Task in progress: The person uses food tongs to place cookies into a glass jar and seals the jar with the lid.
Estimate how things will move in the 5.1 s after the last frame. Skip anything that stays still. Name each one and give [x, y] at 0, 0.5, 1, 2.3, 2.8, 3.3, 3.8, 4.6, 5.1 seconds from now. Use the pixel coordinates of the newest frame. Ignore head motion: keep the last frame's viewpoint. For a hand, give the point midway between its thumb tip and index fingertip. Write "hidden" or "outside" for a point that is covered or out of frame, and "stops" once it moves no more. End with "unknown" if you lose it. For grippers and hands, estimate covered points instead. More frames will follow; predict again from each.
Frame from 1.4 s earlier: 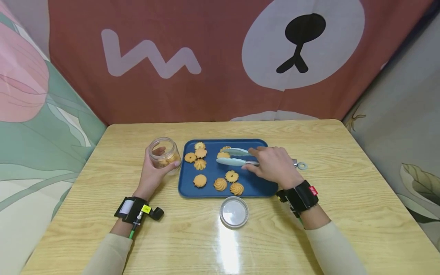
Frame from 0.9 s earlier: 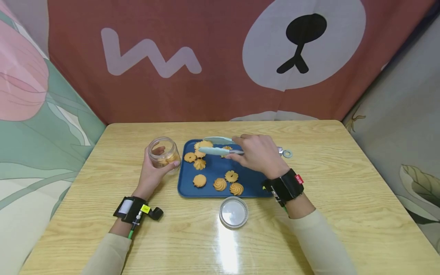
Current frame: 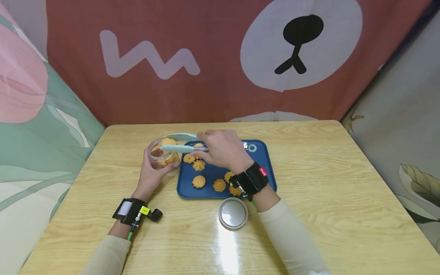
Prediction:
light blue food tongs: [202, 144] [193, 146] [196, 145] [252, 151] [252, 156] [253, 156] [255, 155] [253, 153] [244, 148]
ridged star-shaped cookie: [224, 153] [224, 153] [224, 153] [224, 153] [224, 153] [225, 154] [226, 153] [223, 150] [213, 146]
right hand: [196, 146] [187, 147] [191, 147] [244, 149] [244, 156] [246, 157] [247, 155] [246, 153] [237, 148]

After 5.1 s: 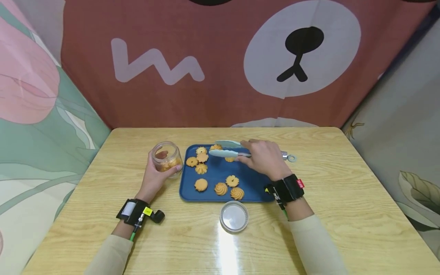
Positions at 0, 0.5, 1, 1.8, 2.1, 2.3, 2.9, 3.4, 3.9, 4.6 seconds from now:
light blue food tongs: [246, 152] [236, 148] [222, 145] [197, 147] [194, 147] [192, 147] [207, 148] [238, 148] [251, 155] [256, 160]
ridged star-shaped cookie: [216, 149] [205, 146] [190, 144] [166, 148] [163, 147] hidden hidden hidden hidden hidden
right hand: [239, 151] [229, 148] [214, 146] [191, 148] [188, 148] [187, 149] [201, 150] [231, 147] [245, 156] [249, 162]

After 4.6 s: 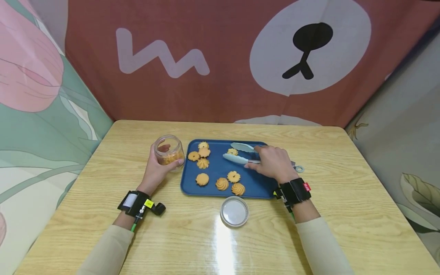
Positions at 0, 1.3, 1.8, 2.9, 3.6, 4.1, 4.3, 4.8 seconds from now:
light blue food tongs: [258, 157] [258, 154] [252, 149] [219, 140] [201, 140] [194, 140] [194, 139] [203, 140]
pale flower-shaped cookie: [232, 153] [229, 150] [221, 144] [187, 137] [169, 141] [164, 139] hidden hidden
right hand: [252, 159] [250, 154] [243, 149] [212, 141] [194, 143] [188, 141] [188, 141] [196, 142]

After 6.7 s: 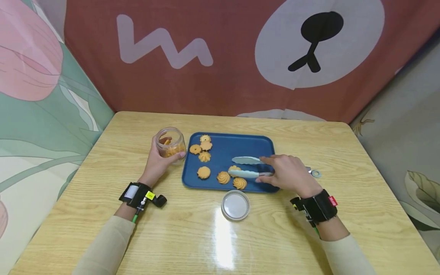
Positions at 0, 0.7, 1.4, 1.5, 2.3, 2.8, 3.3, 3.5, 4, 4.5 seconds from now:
light blue food tongs: [269, 169] [272, 163] [268, 155] [266, 154] [239, 132] [214, 124] [203, 129] [205, 130] [216, 132] [238, 141]
flower cookie with center hole: [234, 170] [238, 172] [232, 162] [230, 160] [203, 138] [178, 127] [170, 135] hidden hidden hidden
right hand: [261, 171] [265, 165] [259, 156] [258, 154] [231, 132] [206, 124] [197, 130] [197, 130] [207, 132] [230, 141]

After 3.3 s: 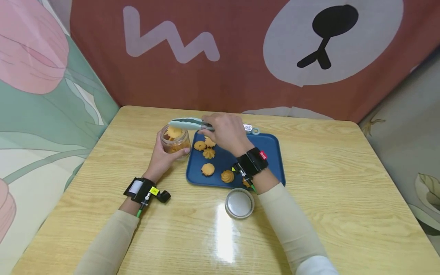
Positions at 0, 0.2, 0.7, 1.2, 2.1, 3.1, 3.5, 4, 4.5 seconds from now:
light blue food tongs: [208, 126] [210, 127] [222, 129] [243, 139] [282, 175] [285, 178] [283, 173] [280, 167] [270, 156]
swirl cookie: [247, 181] [247, 181] [247, 181] [247, 181] [247, 181] [249, 179] [247, 173] [245, 167] [234, 156]
right hand: [202, 127] [202, 127] [213, 129] [236, 139] [273, 176] [276, 178] [275, 173] [272, 168] [262, 157]

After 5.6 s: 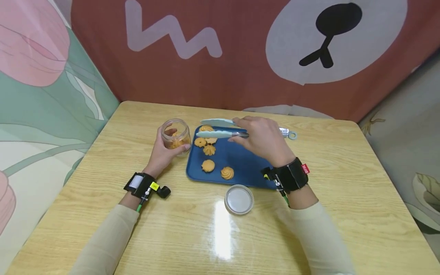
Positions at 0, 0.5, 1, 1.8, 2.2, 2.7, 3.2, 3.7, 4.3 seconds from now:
light blue food tongs: [240, 131] [223, 126] [208, 125] [204, 126] [212, 128] [230, 131] [236, 139] stops
swirl cookie: [206, 131] [190, 126] [176, 125] hidden hidden hidden hidden hidden hidden
right hand: [232, 131] [217, 126] [200, 125] [196, 126] [205, 129] [221, 132] [229, 139] stops

